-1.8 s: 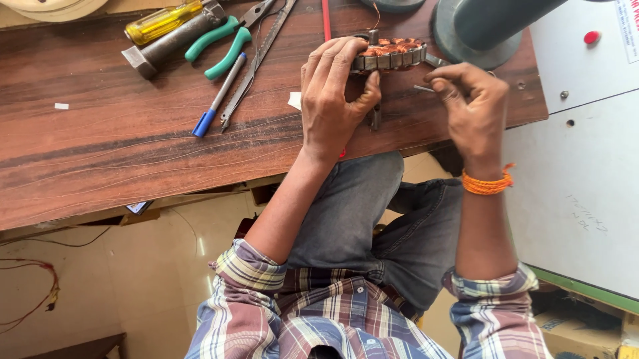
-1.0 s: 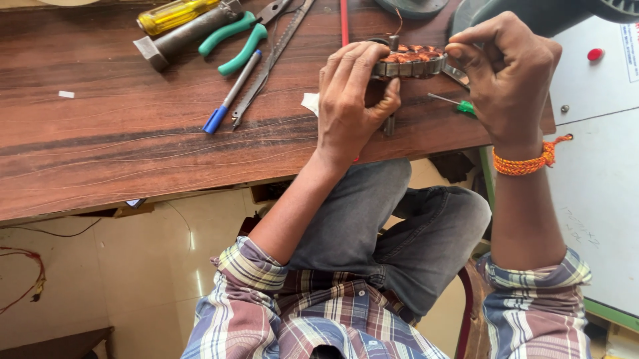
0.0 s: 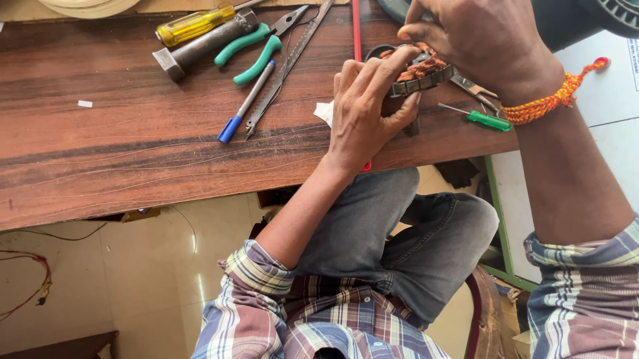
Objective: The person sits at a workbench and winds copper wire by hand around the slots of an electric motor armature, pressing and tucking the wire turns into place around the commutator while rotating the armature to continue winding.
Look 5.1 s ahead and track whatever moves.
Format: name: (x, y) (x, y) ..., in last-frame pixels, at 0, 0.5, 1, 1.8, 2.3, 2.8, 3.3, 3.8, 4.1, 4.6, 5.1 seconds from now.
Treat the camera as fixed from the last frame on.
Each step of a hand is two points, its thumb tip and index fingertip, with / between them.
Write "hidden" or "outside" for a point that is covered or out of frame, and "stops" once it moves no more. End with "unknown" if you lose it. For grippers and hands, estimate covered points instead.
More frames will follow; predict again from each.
copper-wound motor armature: (415, 72) (404, 69) (409, 56) (406, 62) (404, 61) (402, 59) (400, 59) (392, 59) (389, 56) (399, 54) (402, 65)
thin copper wire: (401, 42) (403, 49) (408, 76) (408, 80) (403, 85) (405, 93) (392, 95) hidden hidden hidden (440, 86)
left hand: (415, 97)/(410, 48) (408, 93)/(410, 57) (405, 88)/(401, 58) (398, 88)/(390, 31) (394, 85)/(396, 58) (391, 83)/(394, 56) (387, 80)/(390, 56) (381, 82)/(385, 55) (367, 70)/(369, 53) (405, 70)/(403, 34) (399, 83)/(399, 50)
right hand: (407, 32)/(422, 24) (410, 45)/(421, 37) (414, 72)/(422, 77) (416, 78)/(419, 85) (409, 86)/(412, 89) (414, 97)/(413, 99) (400, 98)/(399, 96) (400, 88)/(396, 69) (398, 85)/(392, 69) (396, 79)/(397, 72) (456, 86)/(453, 87)

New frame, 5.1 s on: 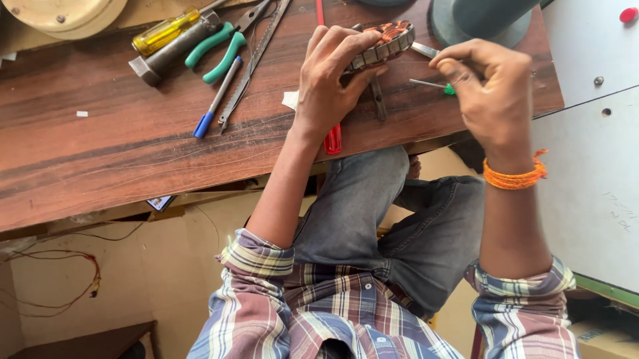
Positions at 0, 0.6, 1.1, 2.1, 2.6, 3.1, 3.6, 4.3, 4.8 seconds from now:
thin copper wire: (425, 64) (416, 21) (386, 17) (386, 67) (379, 74) (370, 79) (377, 85) (394, 80) (418, 60)
left hand: (383, 66)/(376, 32) (396, 65)/(389, 30) (397, 38)/(380, 11) (391, 34)/(398, 26) (378, 29)/(389, 17) (381, 37)/(391, 27) (398, 79)/(383, 25) (390, 65)/(386, 30) (391, 71)/(380, 38)
right hand: (442, 62)/(439, 63) (422, 13)/(424, 16) (395, 9)/outside (391, 70)/(396, 73) (382, 82)/(385, 82) (377, 87)/(374, 80) (379, 87)/(378, 83) (402, 90)/(395, 83) (432, 61)/(428, 61)

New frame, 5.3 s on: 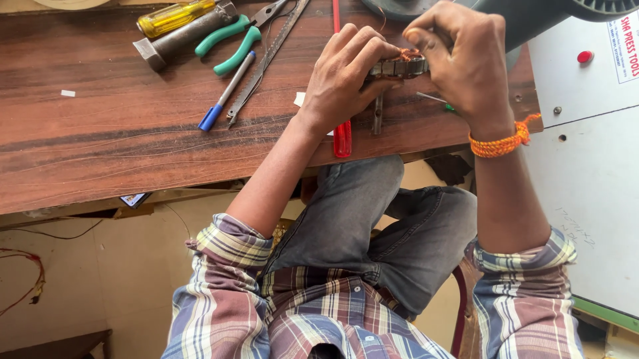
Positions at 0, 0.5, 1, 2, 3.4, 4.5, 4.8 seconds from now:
copper-wound motor armature: (395, 66) (401, 70) (373, 70) (385, 69) (396, 72) (386, 69) (387, 68)
thin copper wire: (405, 42) (394, 33) (382, 69) hidden (393, 34) (386, 105) (426, 87)
left hand: (401, 84)/(395, 51) (392, 41)/(394, 27) (389, 58)/(396, 55) (385, 94)/(389, 52) (396, 49)/(397, 39) (388, 93)/(381, 47) (385, 87)/(376, 51)
right hand: (417, 28)/(416, 29) (400, 22)/(408, 21) (386, 77)/(396, 74) (393, 105)/(397, 109) (400, 28)/(409, 24) (389, 109)/(392, 112) (434, 83)/(438, 90)

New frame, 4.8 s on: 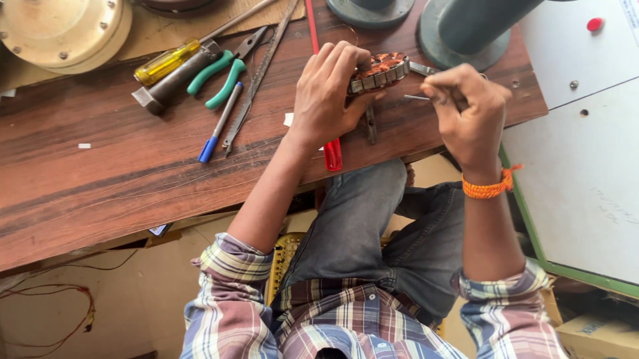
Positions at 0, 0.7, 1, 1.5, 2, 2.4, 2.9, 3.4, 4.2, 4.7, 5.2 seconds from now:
copper-wound motor armature: (377, 74) (389, 72) (365, 82) (367, 76) (372, 74) (373, 74) (376, 72) (362, 86) (374, 74) (381, 72) (386, 73)
thin copper wire: (419, 86) (374, 42) (369, 60) (361, 90) (384, 99) (399, 61) (372, 50) (370, 69) (364, 108) (420, 73) (389, 45)
left hand: (379, 92)/(363, 59) (381, 59)/(361, 41) (371, 63)/(372, 57) (367, 65)/(372, 64) (377, 93)/(360, 57) (373, 93)/(360, 62) (394, 78)/(365, 58) (369, 66)/(370, 61) (371, 63)/(372, 53) (380, 93)/(378, 58) (391, 92)/(387, 54)
right hand: (426, 81)/(432, 87) (376, 33)/(390, 29) (374, 54)/(386, 51) (363, 94)/(370, 96) (393, 104)/(392, 102) (409, 59)/(411, 59) (375, 38)/(385, 36) (374, 65)/(386, 61) (369, 115)/(375, 119) (428, 72)/(435, 76) (395, 36)/(403, 36)

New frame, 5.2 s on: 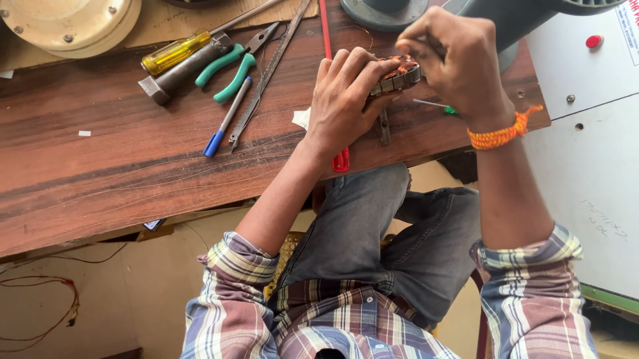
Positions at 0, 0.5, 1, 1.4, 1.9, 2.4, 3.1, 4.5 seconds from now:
copper-wound motor armature: (393, 76) (394, 81) (379, 80) (376, 78) (386, 75) (387, 76) (403, 75) (373, 74)
thin copper wire: (398, 49) (385, 47) (380, 88) (375, 96) (386, 107) (408, 71) (393, 51) (367, 95)
left hand: (397, 95)/(396, 57) (390, 54)/(391, 43) (385, 71)/(391, 65) (386, 69)/(393, 62) (385, 97)/(375, 56) (388, 97)/(378, 65) (393, 59)/(393, 45) (374, 69)/(378, 61)
right hand: (404, 39)/(412, 41) (389, 38)/(404, 37) (385, 95)/(396, 95) (379, 101)/(386, 102) (394, 113)/(393, 114) (415, 66)/(428, 73) (394, 44)/(411, 35) (370, 99)/(375, 99)

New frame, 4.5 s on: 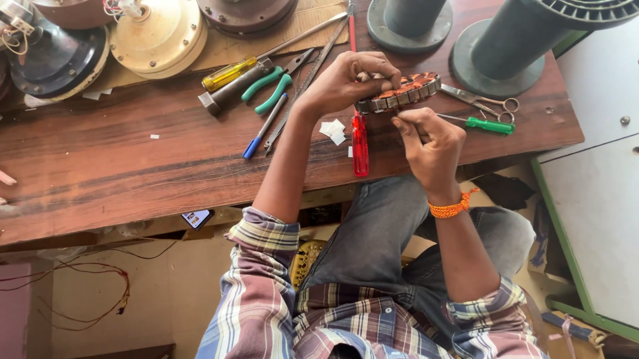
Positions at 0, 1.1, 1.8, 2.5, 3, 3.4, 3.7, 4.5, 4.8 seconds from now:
copper-wound motor armature: (400, 94) (415, 97) (413, 103) (417, 95) (417, 93) (417, 100) (435, 96) (420, 92) (421, 93)
thin copper wire: (395, 113) (426, 78) (411, 83) (419, 128) (448, 81) (418, 80) (418, 67) (410, 131) (450, 123)
left hand: (400, 89)/(405, 82) (416, 117)/(406, 86) (413, 83)/(420, 76) (422, 116)/(402, 84) (419, 110)/(403, 81) (437, 108)/(408, 88) (422, 76)/(415, 60) (420, 117)/(412, 77) (427, 109)/(411, 81)
right hand: (398, 117)/(403, 117) (440, 73)/(436, 74) (415, 77)/(425, 72) (425, 133)/(426, 136) (457, 76)/(462, 79) (425, 65)/(427, 63) (419, 61)/(428, 56) (412, 132)/(420, 134) (458, 123)/(462, 124)

